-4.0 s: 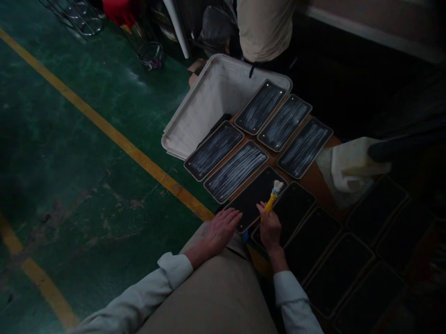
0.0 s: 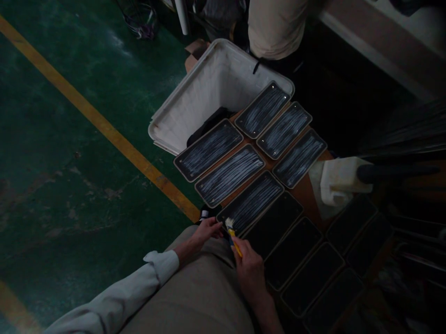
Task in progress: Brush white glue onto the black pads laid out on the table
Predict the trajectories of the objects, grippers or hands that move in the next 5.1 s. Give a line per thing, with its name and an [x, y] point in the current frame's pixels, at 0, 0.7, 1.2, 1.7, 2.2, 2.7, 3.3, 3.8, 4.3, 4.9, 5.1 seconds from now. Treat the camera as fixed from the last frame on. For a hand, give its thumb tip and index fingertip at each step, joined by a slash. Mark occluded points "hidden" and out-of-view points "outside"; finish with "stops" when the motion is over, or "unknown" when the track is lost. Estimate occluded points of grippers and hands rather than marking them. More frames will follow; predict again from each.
small yellow-handled glue brush: [234, 238] [231, 228] [238, 241] [317, 229] [311, 232] [287, 268] [282, 268] [314, 233] [271, 269] [285, 243] [307, 222]
left hand: [224, 223]/[224, 225] [224, 223]/[224, 226] [225, 223]/[224, 224] [242, 249]/[236, 248] [255, 254]/[254, 259] [253, 254]/[254, 259] [254, 257]/[252, 261] stops
right hand: [238, 245]/[234, 236] [233, 240]/[229, 228] [244, 251]/[239, 241] [318, 239]/[316, 229] [311, 241]/[308, 231] [290, 281]/[284, 268] [283, 281]/[278, 268] [313, 243]/[311, 232] [273, 282]/[267, 269] [297, 248]/[288, 241] [311, 230]/[307, 222]

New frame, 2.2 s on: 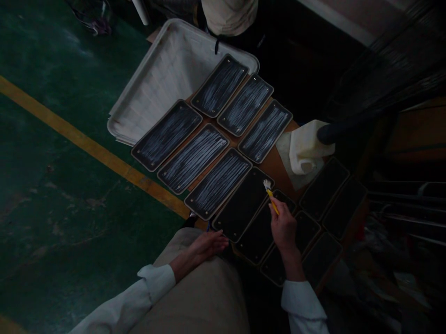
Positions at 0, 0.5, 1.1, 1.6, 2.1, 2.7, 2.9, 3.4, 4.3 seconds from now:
small yellow-handled glue brush: [272, 198] [249, 237] [245, 238] [272, 197] [235, 240] [247, 213] [266, 189] [233, 225] [227, 237]
right hand: [271, 207]/[270, 198] [251, 248]/[248, 237] [245, 249]/[243, 239] [271, 207]/[270, 198] [236, 252]/[232, 241] [257, 215]/[252, 211] [268, 195]/[267, 189] [233, 236]/[229, 227] [231, 243]/[226, 236]

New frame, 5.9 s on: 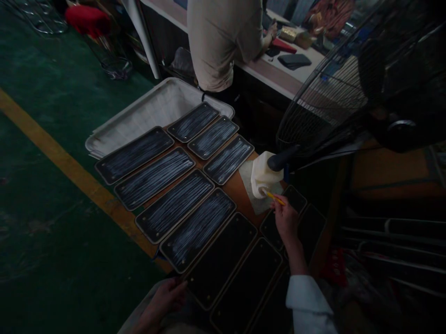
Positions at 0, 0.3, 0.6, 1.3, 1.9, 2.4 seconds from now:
small yellow-handled glue brush: [273, 197] [270, 195] [269, 204] [279, 202] [279, 203] [284, 207]
right hand: [276, 200]/[273, 196] [271, 199]/[268, 194] [270, 209]/[266, 203] [288, 201]/[287, 200] [291, 205]/[287, 209] [302, 214]/[298, 217]

